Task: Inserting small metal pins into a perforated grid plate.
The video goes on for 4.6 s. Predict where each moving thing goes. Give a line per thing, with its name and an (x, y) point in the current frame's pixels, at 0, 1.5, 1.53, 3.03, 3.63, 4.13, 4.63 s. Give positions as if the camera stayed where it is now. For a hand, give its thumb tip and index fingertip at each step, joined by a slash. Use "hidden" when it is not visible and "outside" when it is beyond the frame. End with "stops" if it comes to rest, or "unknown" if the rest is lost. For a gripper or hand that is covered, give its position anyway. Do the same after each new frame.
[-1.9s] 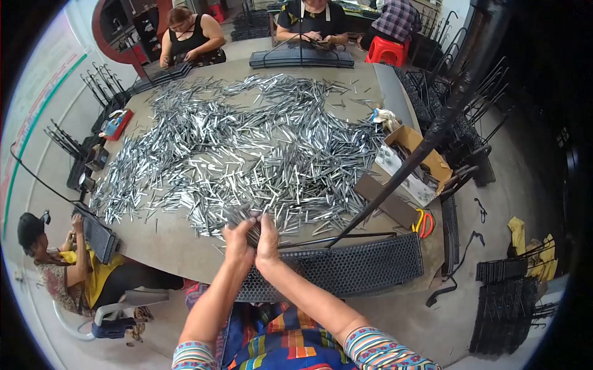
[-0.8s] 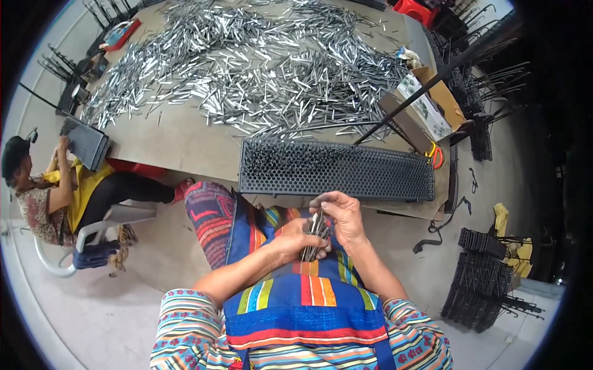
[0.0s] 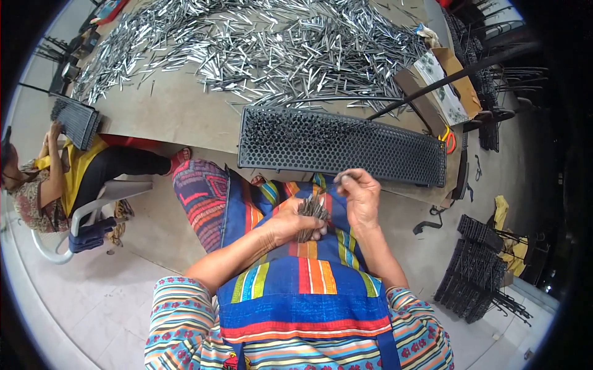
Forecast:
bundle of metal pins: (311, 217) (286, 192) (286, 192) (286, 183) stops
single metal pin: hidden hidden hidden (298, 179) (307, 173) (319, 142) hidden
left hand: (323, 223)/(325, 218) (299, 193)/(299, 188) (299, 194)/(299, 189) (301, 187)/(299, 178) stops
right hand: (343, 180)/(343, 174) (309, 151)/(309, 145) (310, 151)/(309, 145) (299, 177)/(298, 175) (313, 166)/(313, 162) (320, 143)/(321, 139) (311, 157)/(311, 151)

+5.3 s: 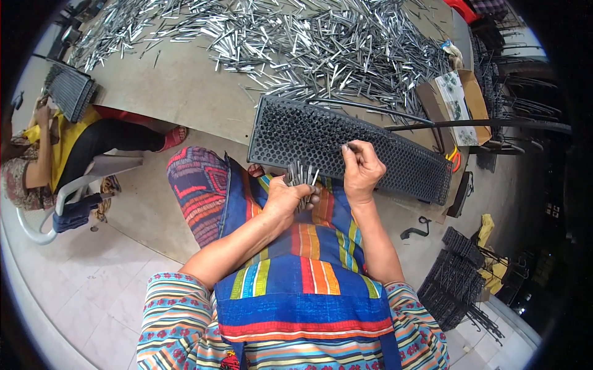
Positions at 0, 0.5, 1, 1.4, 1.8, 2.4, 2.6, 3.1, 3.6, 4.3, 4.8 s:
bundle of metal pins: (301, 183) (304, 184) (306, 184) (308, 186) (301, 183) (298, 181) (297, 181) (298, 181) (299, 180) (291, 179) (280, 179)
single metal pin: hidden hidden hidden (321, 181) (344, 170) (352, 151) (350, 151) hidden hidden hidden hidden
single metal pin: hidden hidden hidden hidden hidden hidden hidden hidden hidden (314, 180) (300, 143)
left hand: (312, 189)/(314, 181) (315, 190)/(317, 183) (316, 190)/(319, 183) (321, 193)/(324, 185) (315, 187)/(317, 183) (310, 186)/(313, 183) (311, 186)/(312, 184) (313, 186)/(314, 183) (312, 187)/(315, 182) (307, 186)/(308, 181) (290, 184)/(290, 178)
right hand: (347, 147)/(351, 146) (340, 159)/(340, 154) (341, 154)/(342, 148) (323, 180)/(324, 179) (349, 163)/(351, 161) (351, 151)/(354, 149) (351, 151)/(354, 148) (352, 153)/(354, 150) (348, 154)/(350, 150) (319, 174)/(320, 171) (304, 144)/(305, 141)

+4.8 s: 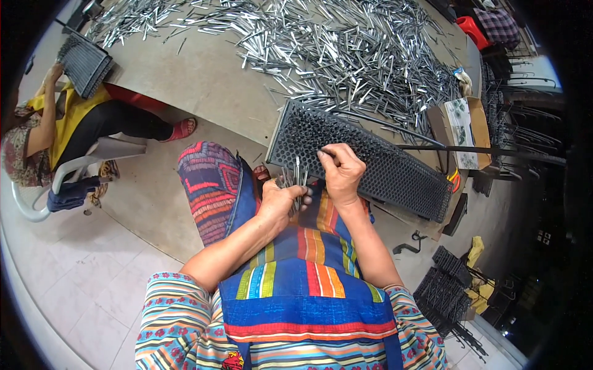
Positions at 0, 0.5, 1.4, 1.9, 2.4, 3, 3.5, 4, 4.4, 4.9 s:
bundle of metal pins: (296, 183) (298, 188) (298, 185) (298, 184) (303, 187) (303, 188) (305, 189) (300, 193) (304, 205) (297, 196)
single metal pin: hidden (309, 171) (333, 152) hidden hidden hidden hidden hidden hidden hidden
left hand: (305, 189)/(306, 184) (312, 193)/(313, 186) (311, 189)/(313, 183) (309, 188)/(311, 181) (318, 192)/(321, 187) (317, 192)/(322, 189) (316, 189)/(319, 188) (309, 198)/(313, 192) (313, 219)/(318, 214) (308, 202)/(310, 199)
right hand: (324, 152)/(326, 149) (312, 176)/(312, 173) (333, 155)/(336, 151) (329, 157)/(330, 153) (318, 182)/(319, 180) (323, 178)/(324, 176) (318, 183)/(320, 183) (348, 161)/(349, 160) (343, 161)/(345, 159) (336, 159)/(337, 154)

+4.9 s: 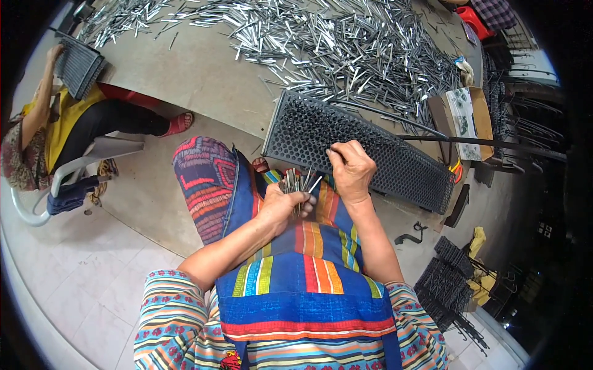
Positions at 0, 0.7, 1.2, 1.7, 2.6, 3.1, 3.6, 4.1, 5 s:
bundle of metal pins: (296, 190) (303, 186) (309, 185) (312, 189) (311, 204) (302, 198) (298, 186) stops
single metal pin: (315, 184) (329, 180) (345, 150) hidden hidden hidden hidden hidden hidden
single metal pin: hidden hidden (327, 173) (330, 181) (356, 155) hidden hidden hidden hidden
left hand: (307, 196)/(309, 192) (316, 191)/(318, 186) (320, 186)/(322, 182) (323, 191)/(326, 188) (317, 219)/(321, 211) (313, 211)/(316, 206) (310, 193)/(312, 187) (311, 194)/(312, 188) (314, 191)/(316, 184)
right hand: (335, 151)/(336, 146) (337, 169)/(338, 166) (347, 151)/(350, 148) (333, 176)/(334, 172) (356, 157)/(359, 154) (352, 159)/(354, 155) (351, 154)/(353, 150) (350, 153)/(351, 148) (340, 173)/(340, 166)

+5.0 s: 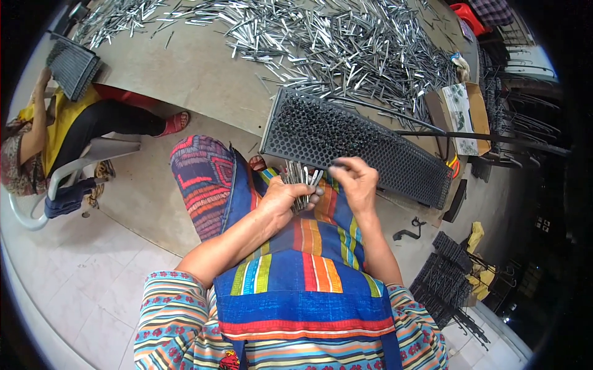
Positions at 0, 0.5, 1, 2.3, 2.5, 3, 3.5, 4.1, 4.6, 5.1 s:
bundle of metal pins: (299, 183) (276, 182) (269, 179) (270, 176) (271, 176) (271, 176) (273, 178) (273, 176) (275, 175) (278, 177)
left hand: (312, 188)/(314, 181) (290, 186)/(293, 181) (280, 181)/(283, 178) (280, 176)/(283, 170) (282, 176)/(284, 173) (282, 175)/(283, 171) (284, 174)/(284, 170) (284, 172)/(285, 169) (289, 171)/(290, 168) (293, 174)/(292, 169)
right hand: (337, 169)/(337, 162) (310, 149)/(309, 145) (290, 133)/(290, 128) (304, 132)/(306, 131) (306, 136)/(308, 134) (298, 138)/(299, 134) (295, 137)/(296, 134) (289, 139)/(289, 137) (311, 143)/(314, 141) (306, 147)/(306, 140)

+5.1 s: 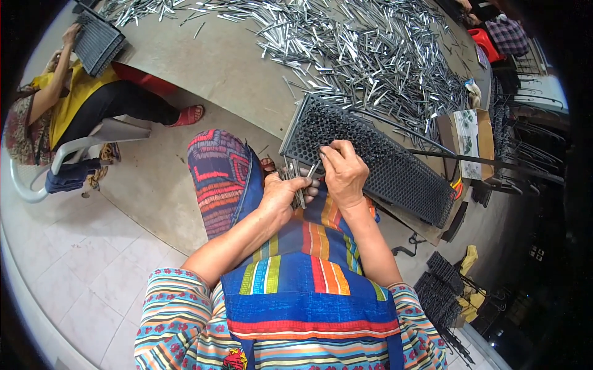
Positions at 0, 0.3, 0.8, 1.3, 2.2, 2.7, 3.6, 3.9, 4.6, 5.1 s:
bundle of metal pins: (295, 180) (299, 185) (300, 189) (311, 213) (309, 188) (308, 186) (308, 187) (309, 186) (317, 187) (317, 188)
single metal pin: hidden hidden hidden hidden (326, 183) (336, 182) (338, 155) hidden hidden hidden
left hand: (309, 179)/(309, 175) (315, 182)/(315, 179) (314, 185)/(316, 181) (317, 227)/(324, 217) (323, 189)/(325, 184) (319, 191)/(321, 184) (318, 194)/(320, 185) (320, 191)/(322, 182) (329, 189)/(331, 185) (330, 195)/(332, 193)
right hand: (326, 154)/(327, 148) (321, 173)/(321, 169) (324, 174)/(323, 172) (337, 155)/(339, 151) (326, 178)/(328, 179) (342, 173)/(343, 171) (344, 158)/(345, 153) (339, 166)/(340, 161) (333, 177)/(333, 178) (347, 173)/(349, 173)

